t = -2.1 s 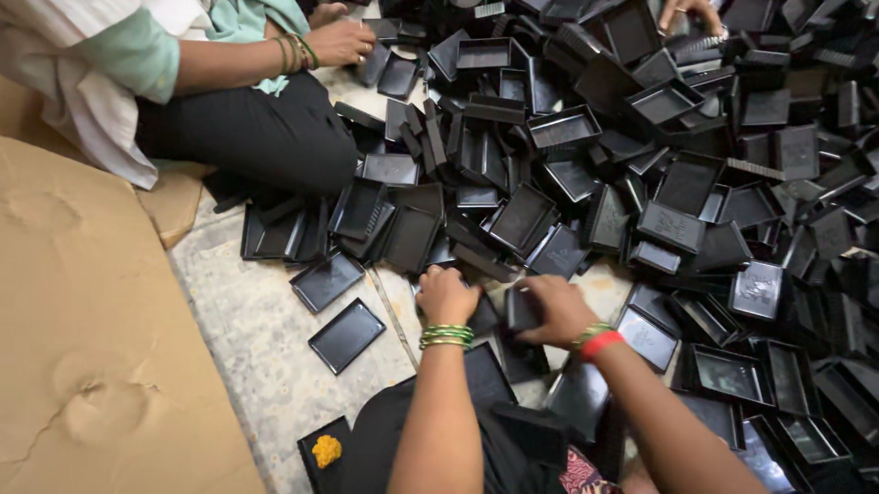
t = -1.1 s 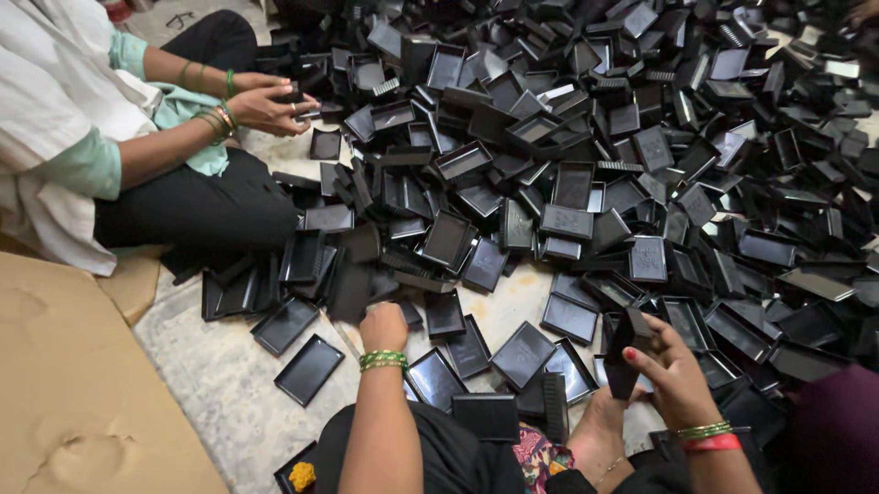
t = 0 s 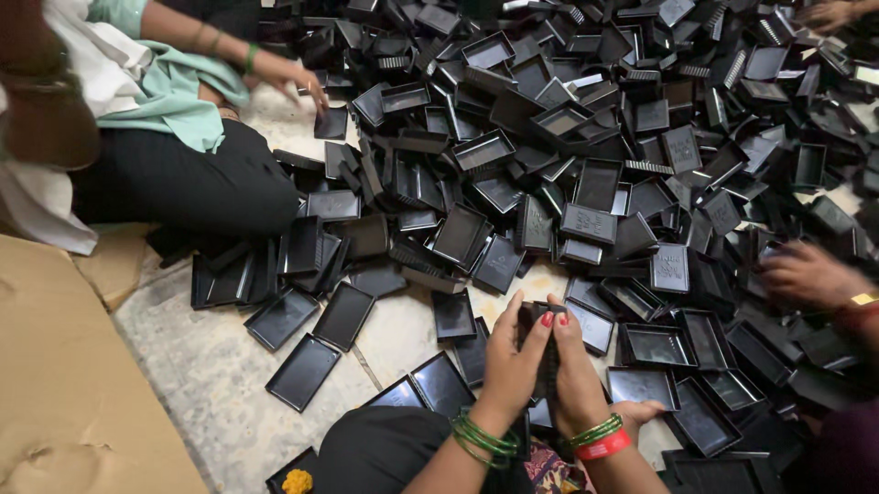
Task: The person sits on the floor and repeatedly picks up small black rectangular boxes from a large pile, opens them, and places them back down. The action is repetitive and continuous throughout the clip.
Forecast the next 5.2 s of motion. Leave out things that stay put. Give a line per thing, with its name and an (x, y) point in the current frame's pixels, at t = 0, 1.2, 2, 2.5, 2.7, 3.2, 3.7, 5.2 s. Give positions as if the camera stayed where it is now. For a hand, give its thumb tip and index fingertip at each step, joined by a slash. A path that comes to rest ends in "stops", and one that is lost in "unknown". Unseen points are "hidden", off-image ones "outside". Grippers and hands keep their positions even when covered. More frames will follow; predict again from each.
black plastic box half: (544, 350) (599, 384) (547, 425) (542, 411) (537, 407) (548, 368) (557, 366) hidden
closed black plastic box: (535, 373) (535, 373) (545, 348) (527, 349) (528, 352) (534, 353) (536, 360) hidden
left hand: (545, 322)/(523, 292) (541, 406)/(514, 379) (539, 334)/(511, 333) (519, 331)/(492, 334) (521, 331)/(493, 335) (535, 340)/(510, 332) (541, 324)/(538, 350) unknown
right hand: (567, 322)/(547, 302) (594, 369)/(582, 360) (535, 408)/(556, 385) (532, 417)/(579, 378) (531, 411)/(570, 380) (550, 342)/(539, 342) (578, 344)/(563, 354) outside/(173, 453)

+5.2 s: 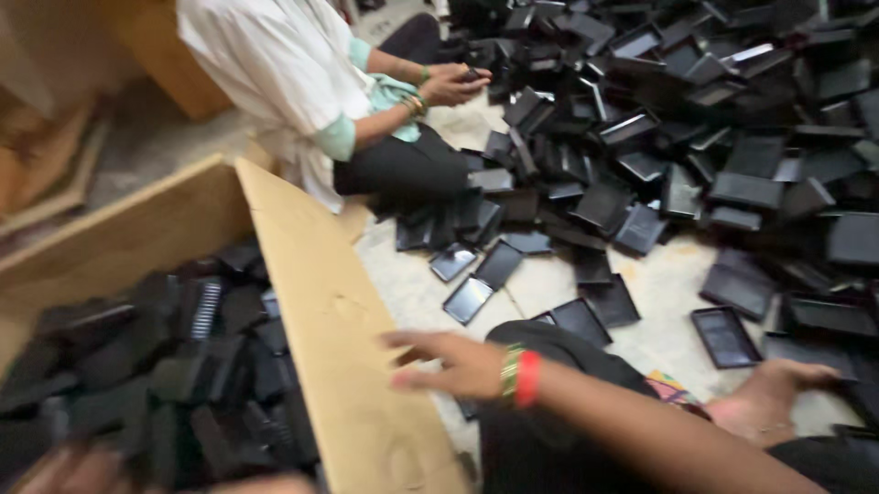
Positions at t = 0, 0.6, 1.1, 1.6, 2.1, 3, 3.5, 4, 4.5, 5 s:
black plastic box tray: (499, 263) (505, 265) (501, 258) (657, 304) (664, 304) (683, 320) (694, 326) (677, 328) (653, 369) (659, 370)
ribbed black box half: (611, 299) (611, 299) (659, 327) (675, 349) (680, 304) hidden hidden hidden hidden hidden
black plastic box half: (591, 265) (591, 265) (591, 265) (591, 265) (591, 265) (591, 265) (591, 265) (591, 265) (591, 265) (594, 283)
left hand: outside/(31, 476) (504, 277)/(491, 265) (507, 267)/(483, 255) (630, 282)/(641, 290) (677, 301)/(656, 289) (694, 335)/(671, 307) (703, 350)/(673, 329) (656, 301)/(643, 329) (634, 332)/(584, 315) (466, 343)/(434, 313)
right hand: (407, 384)/(392, 343) (636, 330)/(657, 320) (658, 360)/(659, 341) (660, 341)/(660, 329) (680, 300)/(663, 290) (715, 304)/(678, 300) (722, 306)/(680, 296) (695, 310)/(672, 314) (655, 365)/(664, 362) (600, 288)/(611, 286)

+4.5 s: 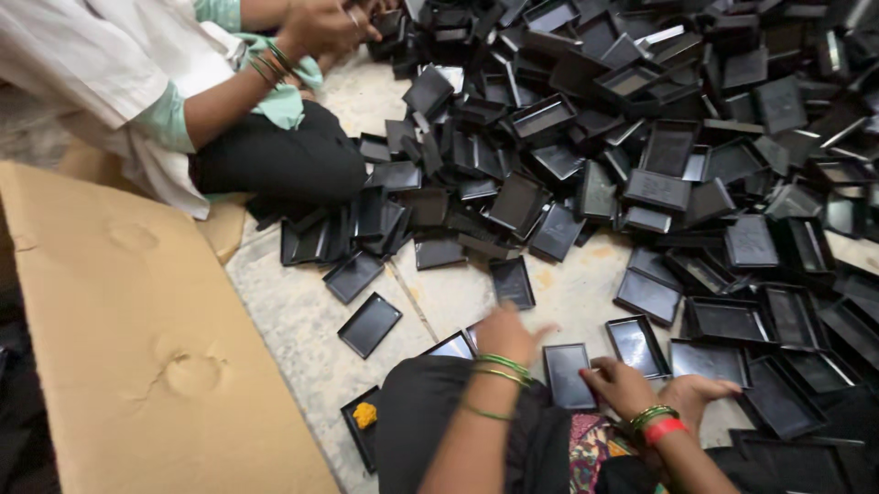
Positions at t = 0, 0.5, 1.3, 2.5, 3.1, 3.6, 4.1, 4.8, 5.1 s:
shallow black box lid: (369, 324) (372, 327) (569, 340) (583, 331) (569, 323) (574, 365) (577, 377) stops
black plastic box half: (511, 283) (509, 289) (581, 328) (590, 321) hidden hidden hidden hidden hidden
glossy black box tray: (508, 343) (508, 343) (508, 343) (508, 343) (508, 343) (508, 343) (520, 355) (551, 293) (545, 295)
ribbed black box half: (647, 296) (647, 296) (647, 296) (647, 296) (647, 296) (647, 296) (635, 290) (565, 300) (544, 297)
left hand: (552, 327)/(504, 310) (381, 351)/(343, 320) (566, 309)/(564, 291) (575, 308)/(562, 287) (542, 288)/(559, 293) (580, 337)/(541, 344) (508, 339)/(496, 332) (541, 287)/(522, 302) (539, 269)/(532, 279)
right hand: (572, 359)/(581, 352) (519, 283)/(530, 279) (584, 323)/(583, 316) (588, 313)/(588, 283) (589, 307)/(566, 295) (571, 353)/(580, 353) (611, 303)/(624, 256) (563, 289)/(568, 260) (562, 269)/(546, 268)

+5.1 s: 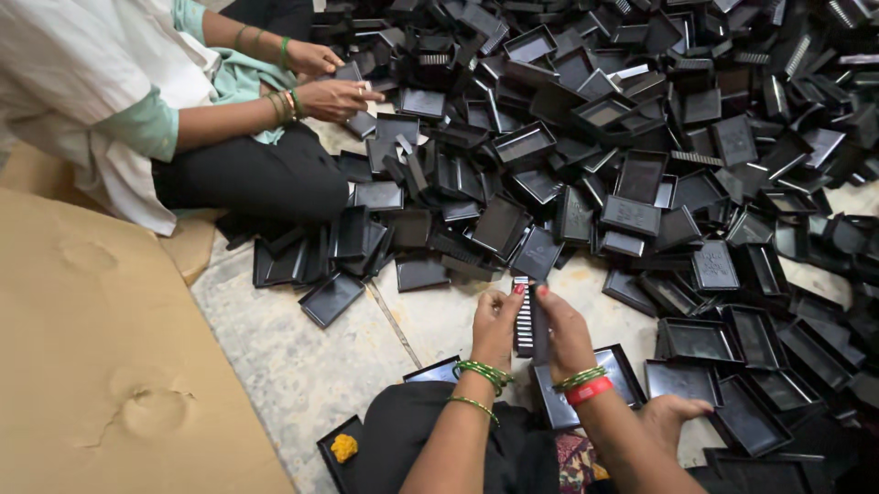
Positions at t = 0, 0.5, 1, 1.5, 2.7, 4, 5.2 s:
glossy black box tray: (527, 318) (532, 328) (557, 393) (569, 406) (569, 406) (569, 406) hidden
glossy black box lid: (434, 372) (434, 372) (434, 372) (424, 378) (458, 270) (559, 329) hidden
deep black box tray: (618, 375) (618, 375) (618, 375) (599, 368) (633, 329) (573, 336) hidden
ribbed black box half: hidden hidden hidden hidden hidden (450, 327) (466, 311)
left hand: (517, 290)/(510, 300) (534, 300)/(540, 292) (514, 364)/(466, 355) (454, 357)/(441, 350) (460, 268)/(447, 267) (548, 299)/(558, 304) (387, 280)/(355, 246)
right hand: (540, 290)/(524, 288) (552, 281)/(547, 289) (559, 350)/(573, 361) (579, 366)/(621, 328) (658, 306)/(635, 293) (592, 313)/(561, 295) (448, 374)/(418, 330)

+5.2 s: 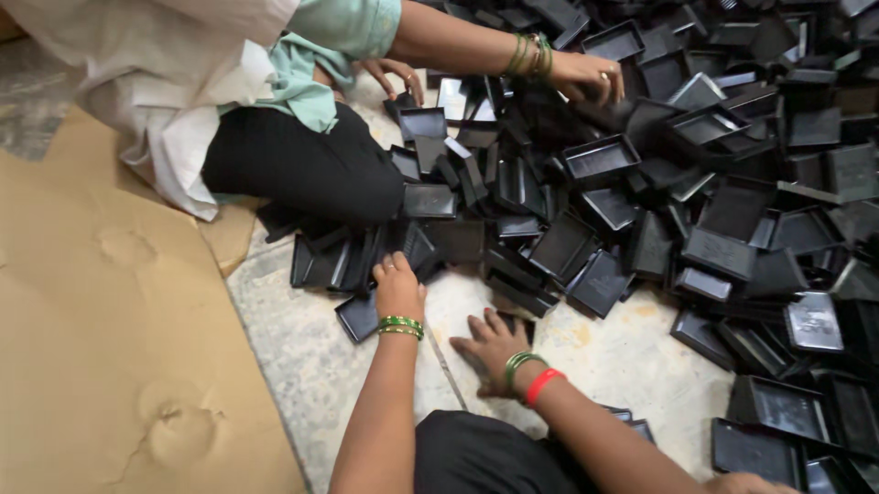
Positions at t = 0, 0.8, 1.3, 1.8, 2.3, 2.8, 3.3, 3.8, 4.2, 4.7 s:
black plastic box half: hidden (458, 286) (542, 304) (647, 359) (653, 389) (615, 434) (618, 439) (621, 444) stops
ribbed black box half: (511, 329) (673, 385) (671, 381) (677, 358) hidden hidden hidden hidden hidden hidden
ribbed black box half: hidden hidden hidden hidden hidden hidden hidden (532, 288) (665, 356) (661, 387)
left hand: (426, 283)/(397, 245) (471, 284)/(423, 262) (543, 292)/(545, 290) (659, 350)/(642, 311) (646, 345)/(613, 354) (614, 421)/(574, 421) (453, 274)/(447, 243) (457, 306)/(427, 289) (540, 296)/(489, 294) (532, 293)/(522, 280)
right hand: (482, 391)/(454, 339) (676, 336)/(677, 318) (640, 366)/(670, 329) (681, 339)/(661, 298) (692, 369)/(654, 356) (619, 406)/(628, 405) (490, 366)/(485, 330) (497, 342)/(511, 329) (664, 378)/(680, 351) (639, 368)/(658, 334)

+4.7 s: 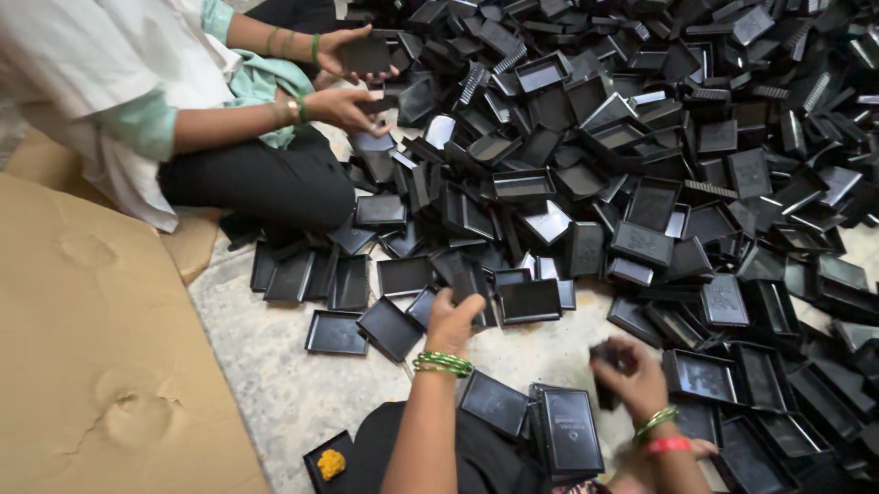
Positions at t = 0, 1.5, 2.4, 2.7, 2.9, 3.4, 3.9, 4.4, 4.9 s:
black plastic box lid: (467, 288) (613, 372) (585, 441) stops
ribbed black box half: (607, 375) (625, 367) hidden hidden hidden hidden hidden hidden hidden
black plastic box lid: hidden (438, 318) (420, 318) (434, 308) (479, 312) (527, 279) (526, 311) (530, 311) (582, 373)
ribbed black box half: (529, 301) (529, 301) (527, 297) (579, 298) (609, 310) (560, 276) (547, 293) hidden hidden
left hand: (484, 291)/(476, 281) (626, 375)/(591, 370) (449, 312)/(421, 289) (449, 297)/(436, 290) (480, 296)/(466, 298) (551, 295)/(527, 263) (525, 271)/(541, 284) (508, 273)/(533, 275) (582, 327)/(550, 338)
right hand: (587, 358)/(603, 326) (641, 329)/(624, 339) (532, 331)/(534, 278) (578, 314)/(608, 294) (607, 309)/(626, 295) (575, 285)/(553, 253) (550, 286)/(556, 251) (556, 295)/(544, 278) (598, 346)/(596, 352)

